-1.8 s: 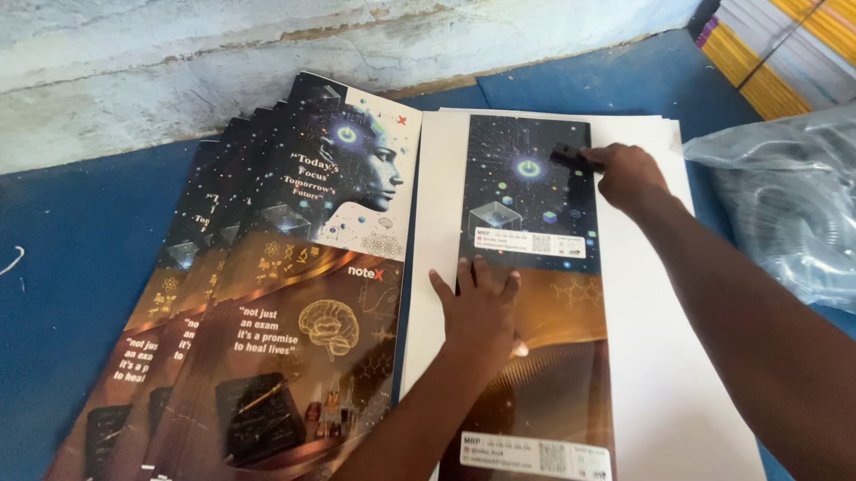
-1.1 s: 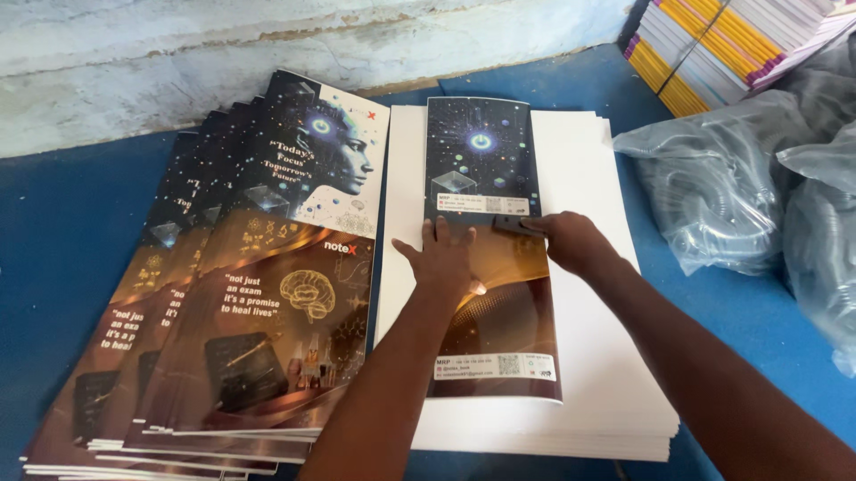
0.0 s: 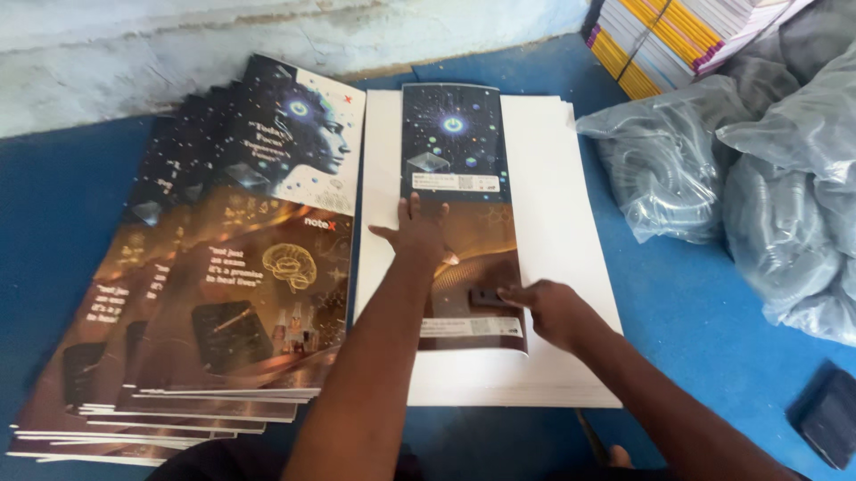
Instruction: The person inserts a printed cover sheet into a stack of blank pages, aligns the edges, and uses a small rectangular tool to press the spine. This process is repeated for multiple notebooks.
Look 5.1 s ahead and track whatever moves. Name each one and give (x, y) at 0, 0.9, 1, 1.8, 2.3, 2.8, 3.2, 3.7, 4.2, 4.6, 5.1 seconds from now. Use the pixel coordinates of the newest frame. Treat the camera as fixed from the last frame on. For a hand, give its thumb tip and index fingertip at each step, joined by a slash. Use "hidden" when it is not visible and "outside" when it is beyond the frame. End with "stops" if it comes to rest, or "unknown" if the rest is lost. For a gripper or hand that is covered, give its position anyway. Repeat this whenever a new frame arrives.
dark rectangular creasing tool: (500, 297) (525, 363) (532, 365) (645, 267) (651, 274) (675, 298) stops
printed notebook cover sheet with white reverse: (460, 207) (459, 210) (458, 209) (455, 218) (456, 233) (464, 231) (445, 228) (429, 221) (356, 196) (279, 201) (266, 209)
left hand: (455, 265)/(444, 205) (455, 264)/(445, 203) (453, 265)/(444, 203) (448, 277)/(441, 213) (450, 292)/(438, 227) (453, 289)/(436, 241) (522, 264)/(458, 232) (477, 229)/(454, 192) (345, 168)/(336, 155) (240, 180)/(249, 145) (241, 229)/(217, 182)
right hand: (537, 310)/(499, 288) (555, 374)/(504, 351) (556, 379)/(508, 355) (631, 287)/(631, 261) (624, 286)/(622, 276) (527, 295)/(541, 275) (510, 294)/(498, 278) (508, 297)/(497, 263) (510, 291)/(539, 252) (553, 284)/(607, 256) (559, 288)/(604, 282)

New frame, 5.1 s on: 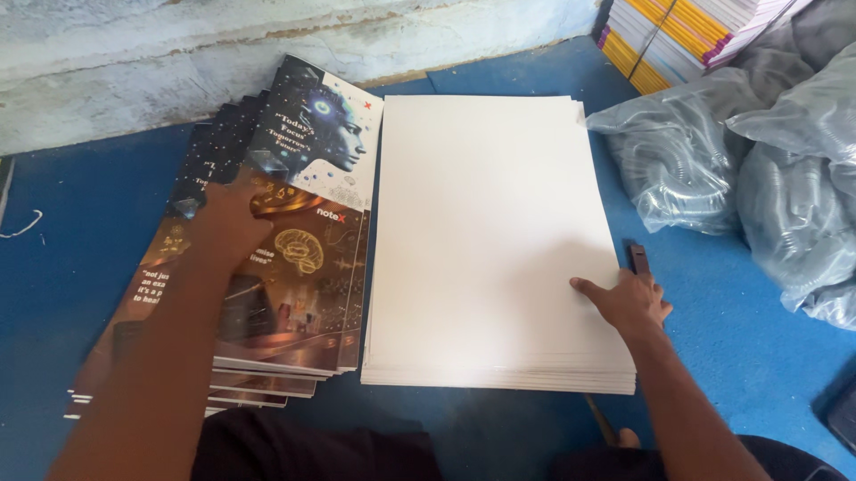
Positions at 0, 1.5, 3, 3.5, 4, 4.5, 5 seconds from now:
printed notebook cover sheet with white reverse: (491, 230) (491, 223) (510, 224) (537, 224) (538, 229) (528, 226) (523, 208)
left hand: (272, 227)/(252, 185) (377, 250)/(369, 250) (400, 244)/(395, 243) (423, 246)/(415, 245) (434, 253)/(423, 251) (432, 253)/(431, 253) (452, 248)/(456, 241)
right hand: (573, 287)/(619, 281) (601, 276)/(622, 267) (629, 264)/(633, 242) (657, 252)/(662, 229) (621, 225)/(621, 208) (520, 255)/(529, 216) (482, 282)/(481, 239)

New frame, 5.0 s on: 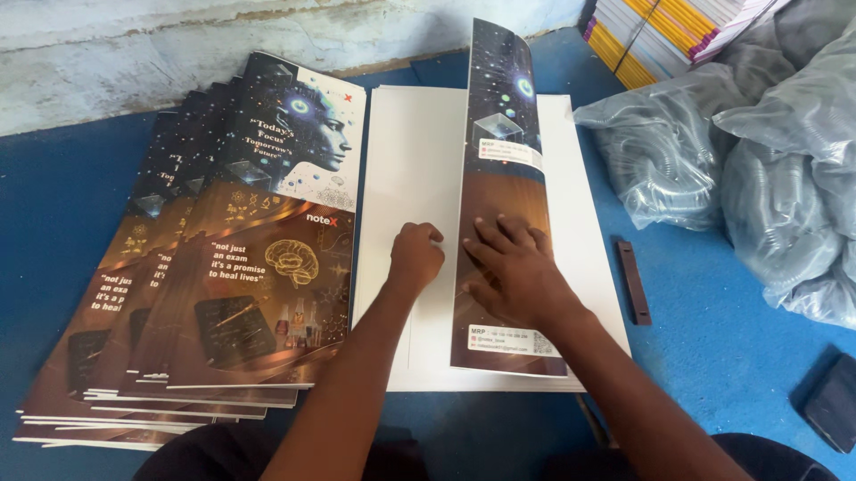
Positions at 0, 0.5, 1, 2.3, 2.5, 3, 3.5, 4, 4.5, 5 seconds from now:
printed notebook cover sheet with white reverse: (508, 207) (492, 208) (487, 203) (467, 214) stops
left hand: (433, 248)/(437, 240) (447, 221)/(441, 234) (442, 217)/(435, 233) (420, 234)/(396, 220) (420, 235)/(397, 222) (418, 235)/(396, 222) (414, 235)/(398, 227) (416, 226)/(413, 209) (452, 241)/(435, 218) (465, 254)/(451, 203)
right hand: (470, 289)/(468, 242) (455, 302)/(450, 257) (509, 210)/(522, 178) (470, 231)/(495, 192) (470, 232)/(495, 192) (468, 234)/(494, 193) (466, 234)/(491, 194) (466, 234)/(489, 197) (467, 239)/(495, 184) (468, 244)/(488, 194)

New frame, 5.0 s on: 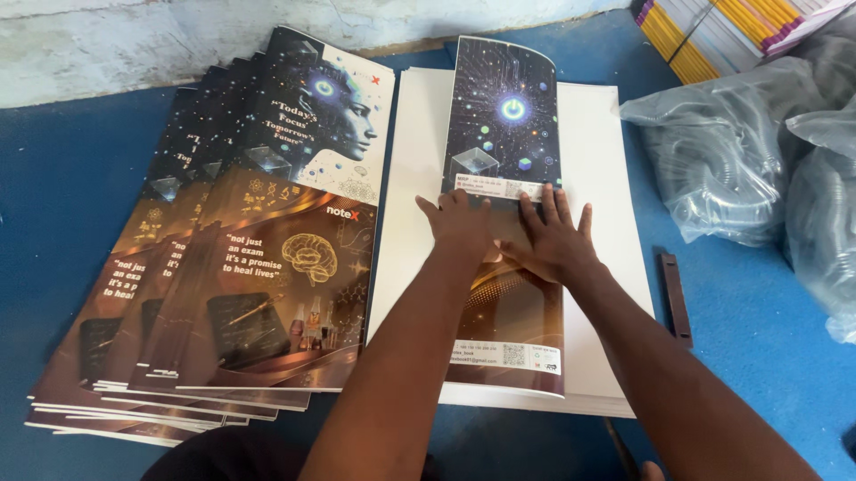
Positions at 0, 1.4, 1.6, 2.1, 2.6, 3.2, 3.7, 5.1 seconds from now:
dark rectangular creasing tool: (674, 298) (676, 299) (675, 298) (604, 229) (541, 234) (550, 190) (545, 148) (543, 94)
left hand: (496, 257)/(483, 199) (493, 259)/(483, 198) (493, 260)/(482, 198) (492, 259)/(483, 199) (491, 258)/(482, 196) (496, 257)/(487, 198) (497, 256)/(490, 200) (471, 252)/(481, 208)
right hand: (500, 246)/(524, 193) (670, 289)/(683, 273) (668, 309)/(680, 284) (611, 249)/(606, 224) (567, 250)/(537, 237) (572, 207)/(547, 197) (560, 165)/(546, 159) (565, 113)/(551, 100)

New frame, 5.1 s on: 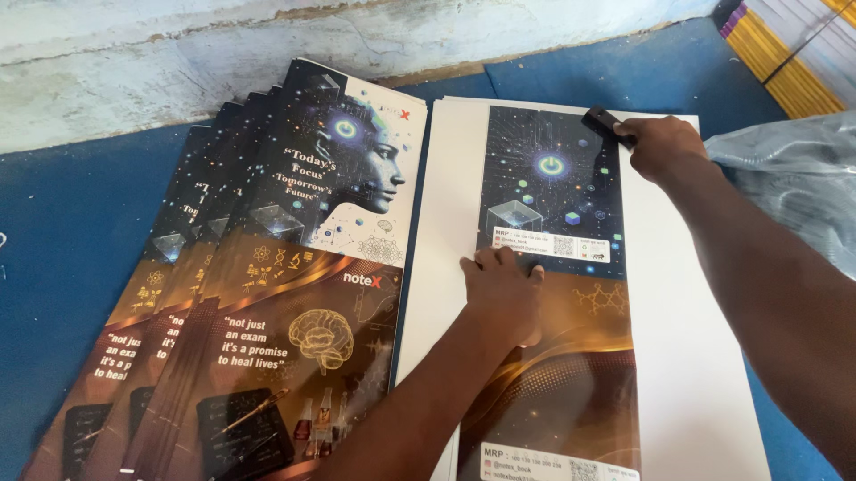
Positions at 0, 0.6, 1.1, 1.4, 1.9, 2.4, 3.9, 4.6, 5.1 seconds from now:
dark rectangular creasing tool: (614, 130) (604, 186) (609, 245) (610, 257) (610, 269) (612, 313) (617, 435) outside outside
left hand: (520, 325)/(533, 268) (522, 338)/(538, 264) (529, 334)/(533, 260) (532, 332)/(532, 258) (532, 326)/(530, 253) stops
right hand: (639, 148)/(620, 130) (637, 201)/(607, 178) (632, 260)/(607, 234) (651, 276)/(608, 244) (652, 282)/(604, 254) (655, 332)/(608, 295) (662, 450)/(610, 406) outside/(608, 457) outside/(603, 473)

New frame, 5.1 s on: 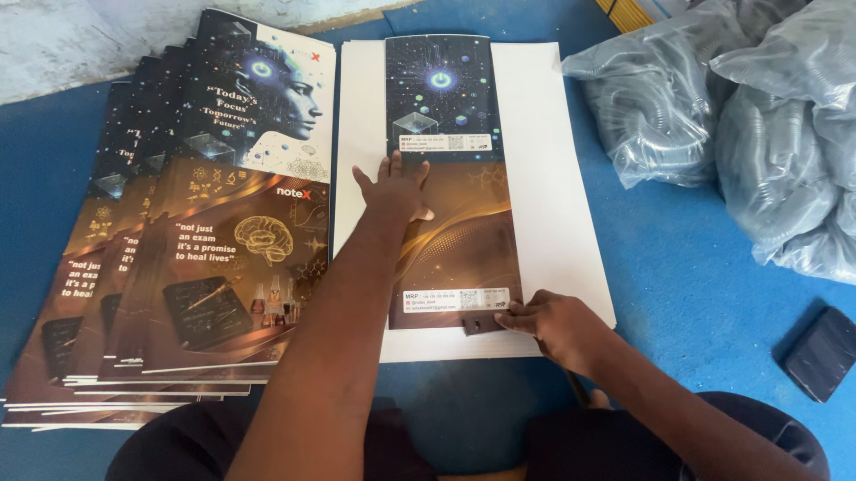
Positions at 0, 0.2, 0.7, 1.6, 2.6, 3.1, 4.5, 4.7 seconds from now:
dark rectangular creasing tool: (494, 322) (493, 325) (559, 236) (630, 254) stops
printed notebook cover sheet with white reverse: (447, 168) (447, 170) (444, 172) (448, 180) (434, 181) (417, 161) (227, 173) (225, 177)
left hand: (433, 219)/(426, 163) (431, 220)/(426, 163) (423, 222)/(420, 163) (424, 229)/(414, 209) (497, 212)/(462, 185) (434, 182)/(427, 186) (161, 198)/(138, 177) (164, 211)/(137, 174)
right hand: (540, 336)/(493, 313) (540, 340)/(496, 315) (581, 262)/(570, 234) (560, 246)/(575, 226) (527, 286)/(491, 233) (513, 281)/(504, 241) (504, 285)/(502, 246) (504, 283)/(503, 246)

